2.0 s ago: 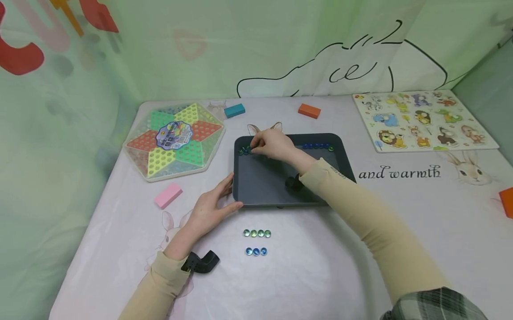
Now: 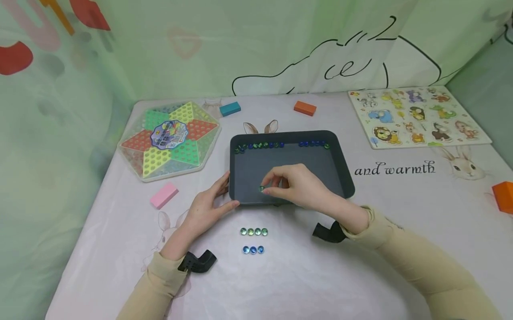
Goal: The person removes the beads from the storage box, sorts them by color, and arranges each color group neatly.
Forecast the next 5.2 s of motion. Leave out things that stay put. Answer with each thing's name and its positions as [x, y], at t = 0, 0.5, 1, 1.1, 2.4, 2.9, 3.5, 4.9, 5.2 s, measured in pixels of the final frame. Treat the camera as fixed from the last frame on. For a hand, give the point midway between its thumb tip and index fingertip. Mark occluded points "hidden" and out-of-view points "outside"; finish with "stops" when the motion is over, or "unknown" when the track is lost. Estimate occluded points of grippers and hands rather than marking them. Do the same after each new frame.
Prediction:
pale green glass bead: [262, 188] [268, 224] [272, 232] stops
dark blue glass bead: [271, 145] [271, 145] [271, 145] [271, 145] [271, 145] [271, 145] [271, 145] [277, 160] [277, 192]
right hand: [276, 190] [282, 224] [286, 233] [286, 232] [276, 165] [277, 131] [281, 145] [289, 163] [288, 195]

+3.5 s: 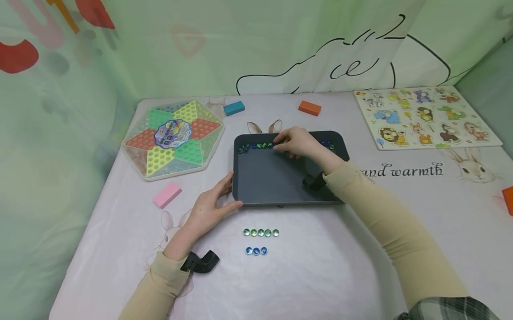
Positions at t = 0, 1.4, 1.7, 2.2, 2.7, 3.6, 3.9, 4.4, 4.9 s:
dark blue glass bead: [275, 145] [281, 161] [281, 193] [274, 239] [271, 249] stops
right hand: [286, 146] [293, 164] [292, 197] [284, 242] [283, 252] [279, 196] [287, 139] [294, 136] [292, 146]

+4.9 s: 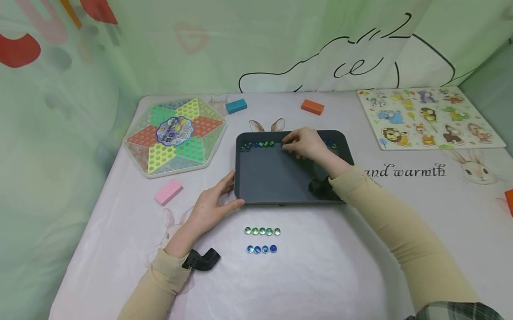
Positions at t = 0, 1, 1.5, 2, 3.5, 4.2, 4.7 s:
pale green glass bead: [280, 144] [276, 144] [276, 144] [276, 165] [284, 231] stops
right hand: [294, 145] [286, 146] [288, 143] [290, 166] [295, 229] [268, 144] [261, 147]

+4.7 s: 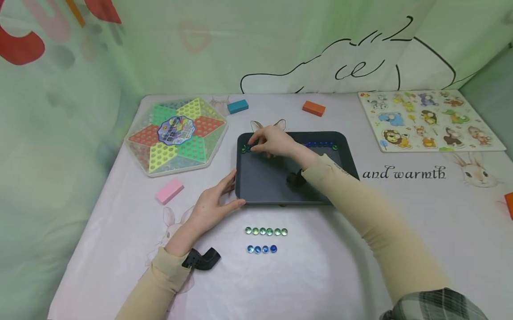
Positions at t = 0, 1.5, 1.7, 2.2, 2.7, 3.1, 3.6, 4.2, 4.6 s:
light blue glass bead: [248, 149] [266, 163] [274, 179] [281, 236] [281, 248] stops
right hand: [262, 147] [279, 163] [287, 181] [295, 237] [293, 248] [294, 249] [295, 251] [281, 215] [275, 138]

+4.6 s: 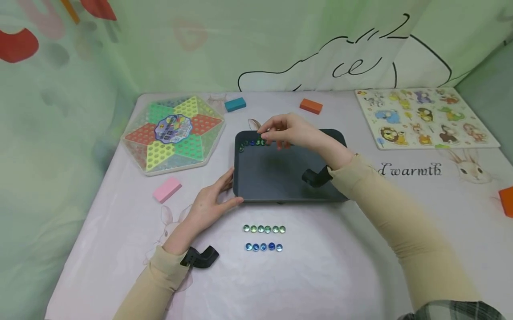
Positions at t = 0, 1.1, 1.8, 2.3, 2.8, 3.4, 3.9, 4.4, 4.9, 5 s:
green glass bead: [268, 142] [266, 143] [275, 136] [285, 180] [288, 225] [291, 229] stops
right hand: [273, 136] [276, 146] [288, 139] [299, 182] [301, 226] [303, 230] [292, 209] [274, 150] [272, 143] [271, 144]

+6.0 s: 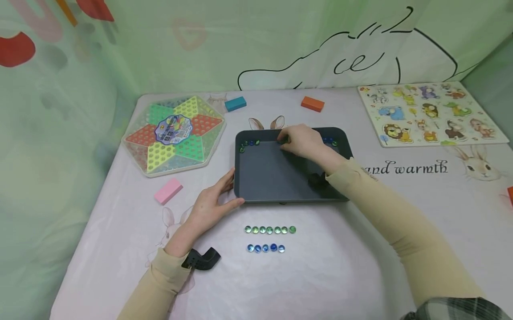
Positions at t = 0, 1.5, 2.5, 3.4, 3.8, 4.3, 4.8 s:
green glass bead: [257, 142] [261, 146] [302, 229] stops
right hand: [292, 143] [273, 148] [314, 230] [284, 181] [257, 148] [254, 151] [254, 154]

